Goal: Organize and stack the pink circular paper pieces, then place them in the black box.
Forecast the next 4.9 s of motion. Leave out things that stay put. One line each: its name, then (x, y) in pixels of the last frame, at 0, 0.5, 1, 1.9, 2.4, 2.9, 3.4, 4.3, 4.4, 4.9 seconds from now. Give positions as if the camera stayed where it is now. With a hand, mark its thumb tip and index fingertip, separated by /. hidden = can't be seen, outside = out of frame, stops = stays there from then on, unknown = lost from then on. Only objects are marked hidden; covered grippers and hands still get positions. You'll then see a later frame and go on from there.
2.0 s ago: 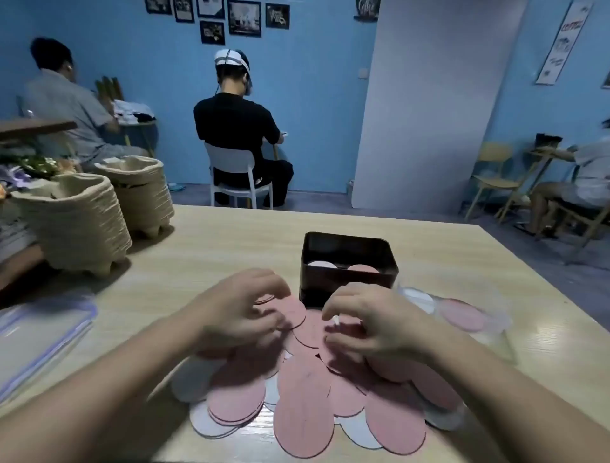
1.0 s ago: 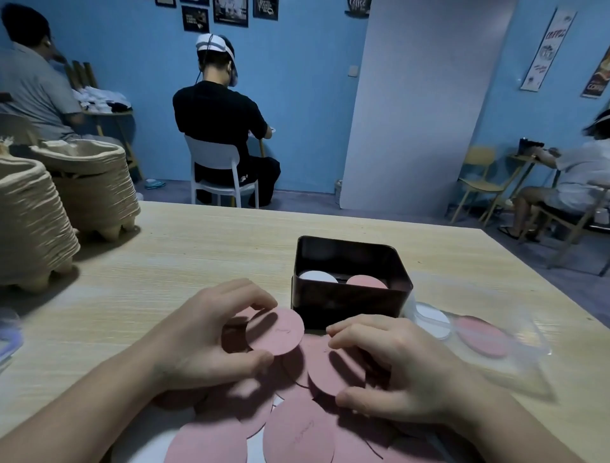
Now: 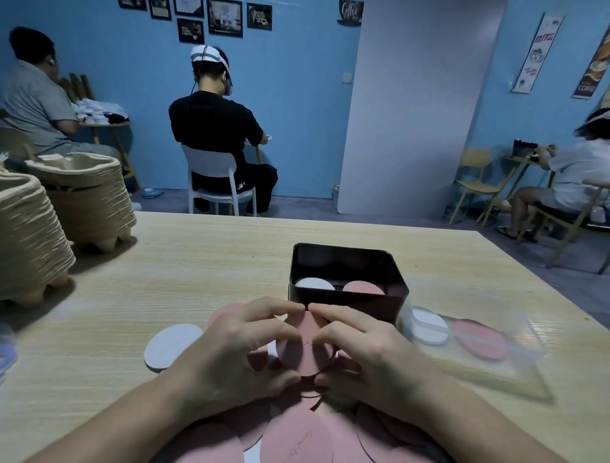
stack of pink paper circles: (305, 344) (312, 342) (315, 348) (324, 347) (343, 365) (339, 358) (334, 347) (317, 344) stops
pink paper circle: hidden hidden hidden hidden (300, 370) (283, 349) (302, 339) (317, 343) (318, 342) hidden
left hand: (299, 373)/(299, 341) (300, 363)/(292, 347) (299, 368)/(298, 346) (297, 369)/(298, 333) (305, 407)/(300, 351) (280, 375)/(276, 338) (297, 361)/(282, 333) (297, 355)/(296, 341) (298, 347)/(297, 337) (302, 354)/(291, 344)
right hand: (316, 374)/(318, 342) (315, 375)/(324, 345) (315, 380)/(319, 345) (322, 379)/(327, 344) (342, 403)/(348, 356) (336, 397)/(344, 352) (329, 375)/(330, 328) (313, 379)/(326, 339) (315, 377)/(324, 339) (312, 381)/(319, 347)

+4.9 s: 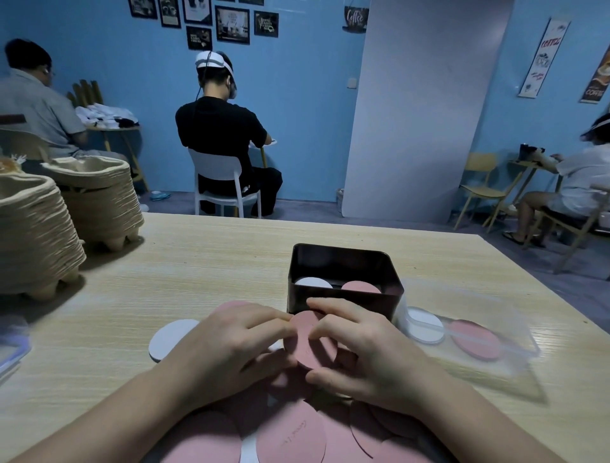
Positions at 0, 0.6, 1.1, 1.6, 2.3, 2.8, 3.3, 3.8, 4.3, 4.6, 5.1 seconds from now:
stack of pink paper circles: (312, 340) (292, 332) (297, 346) (302, 340) (308, 328) (297, 326) (296, 335) (295, 337) (302, 336) (300, 342) (306, 337)
pink paper circle: (234, 308) (234, 308) (235, 315) (256, 325) (287, 325) (297, 325) hidden hidden hidden hidden hidden
pink paper circle: hidden hidden hidden (223, 312) (223, 312) (223, 312) (228, 312) (231, 312) (234, 313) (228, 314) (263, 314)
left hand: (298, 348)/(288, 338) (217, 305)/(228, 300) (233, 330)/(239, 287) (255, 344)/(251, 311) (275, 344)/(271, 298) (277, 350)/(283, 306) (279, 345)/(277, 326) (280, 355)/(278, 335) (243, 327)/(247, 309) (239, 329)/(239, 299) (271, 348)/(264, 309)
right hand: (308, 373)/(315, 342) (288, 364)/(293, 330) (294, 381)/(296, 345) (297, 376)/(301, 333) (297, 355)/(303, 329) (294, 361)/(301, 325) (293, 368)/(300, 332) (296, 374)/(301, 339) (301, 369)/(307, 335) (299, 377)/(305, 339) (298, 371)/(301, 318)

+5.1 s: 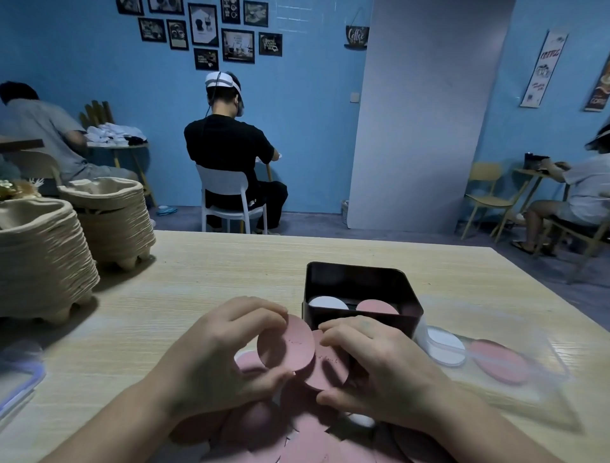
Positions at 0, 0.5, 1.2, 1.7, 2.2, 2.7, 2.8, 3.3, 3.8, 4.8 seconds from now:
stack of pink paper circles: (325, 362) (324, 349) (320, 351) (321, 361) (367, 299) (382, 288) (384, 289) (376, 305) stops
pink paper circle: (286, 344) (309, 345) hidden hidden hidden hidden hidden hidden hidden hidden
left hand: (289, 374)/(281, 333) (303, 379)/(300, 322) (298, 366)/(302, 341) (303, 377)/(304, 357) (313, 309)/(314, 295) (317, 326)/(321, 306) (317, 326)/(321, 306) (292, 314)/(294, 300) (262, 356)/(271, 346) (249, 392)/(266, 345)
right hand: (318, 399)/(320, 342) (317, 379)/(327, 348) (316, 386)/(328, 351) (320, 390)/(333, 358) (368, 327)/(374, 295) (382, 308)/(392, 290) (384, 307)/(394, 290) (395, 284)/(406, 292) (323, 368)/(331, 369) (322, 424)/(309, 385)

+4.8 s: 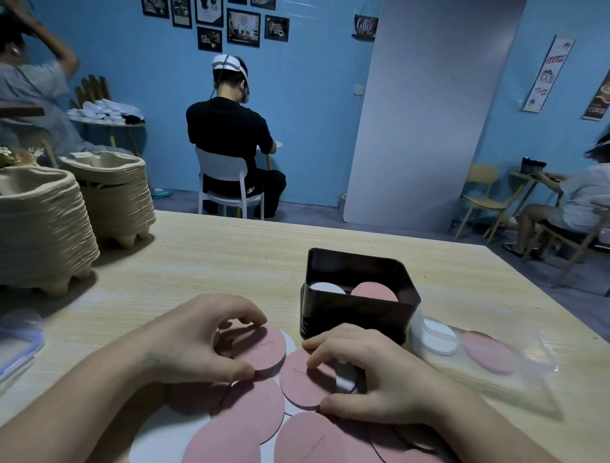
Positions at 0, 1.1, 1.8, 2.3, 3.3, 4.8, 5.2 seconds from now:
stack of pink paper circles: (308, 378) (312, 332) (315, 347) (282, 335) (283, 357) (284, 342) (285, 346)
pink paper circle: (258, 347) (312, 331) hidden hidden hidden hidden hidden
pink paper circle: hidden hidden hidden (207, 371) (206, 371) (282, 342) hidden
left hand: (250, 368)/(266, 325) (299, 357)/(294, 316) (295, 367)/(295, 320) (212, 341)/(219, 331) (188, 406)/(222, 351) (266, 359)/(262, 340) (253, 372)/(260, 328)
right hand: (320, 401)/(308, 364) (323, 354)/(329, 327) (315, 376)/(319, 334) (283, 363)/(281, 321) (283, 387)/(279, 341) (282, 374)/(288, 344) (284, 376)/(288, 337)

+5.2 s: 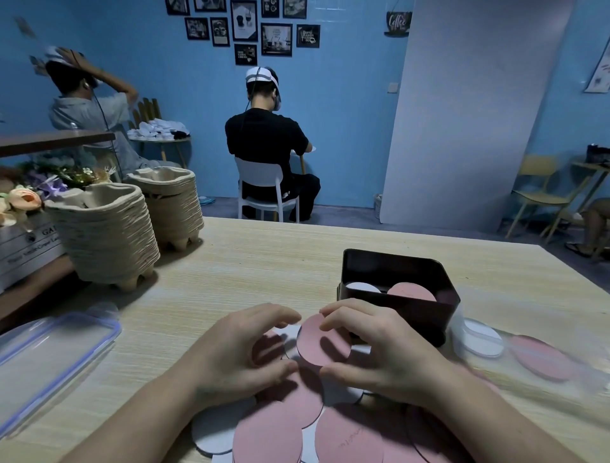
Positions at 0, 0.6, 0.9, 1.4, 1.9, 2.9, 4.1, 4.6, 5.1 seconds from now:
pink paper circle: (267, 351) (262, 349) (284, 342) (306, 334) (319, 334) hidden hidden hidden hidden
pink paper circle: hidden hidden hidden hidden hidden hidden (246, 366) (248, 371) (278, 368)
left hand: (294, 362)/(300, 322) (273, 368)/(280, 329) (294, 364)/(293, 323) (307, 368)/(302, 317) (301, 347)/(294, 334) (295, 351)/(295, 325) (250, 386)/(271, 351) (266, 365)/(264, 351) (296, 346)/(292, 339)
right hand: (322, 367)/(326, 331) (325, 371)/(324, 335) (324, 377)/(316, 329) (316, 363)/(321, 339) (320, 363)/(335, 346) (319, 369)/(327, 340) (323, 371)/(328, 341) (321, 374)/(327, 344) (320, 377)/(332, 346)

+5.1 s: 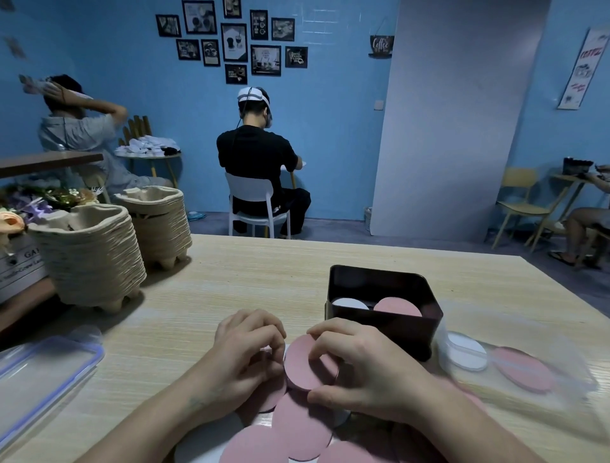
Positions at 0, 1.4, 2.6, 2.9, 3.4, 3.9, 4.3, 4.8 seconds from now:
stack of pink paper circles: (311, 363) (314, 368) (309, 353) (308, 356) (308, 357) (316, 355) (350, 390) (364, 423)
pink paper circle: (264, 389) (256, 391) (301, 352) (307, 356) hidden hidden hidden hidden
left hand: (283, 366)/(278, 359) (258, 427)/(271, 367) (289, 374)/(285, 358) (300, 379)/(294, 360) (298, 377)/(294, 350) (279, 359)/(280, 349) (283, 406)/(288, 392) outside/(288, 437)
right hand: (307, 397)/(318, 365) (310, 399)/(322, 369) (303, 384)/(324, 364) (304, 388)/(317, 360) (305, 386)/(322, 361) (312, 385)/(328, 355) (341, 430)/(362, 395) outside/(377, 429)

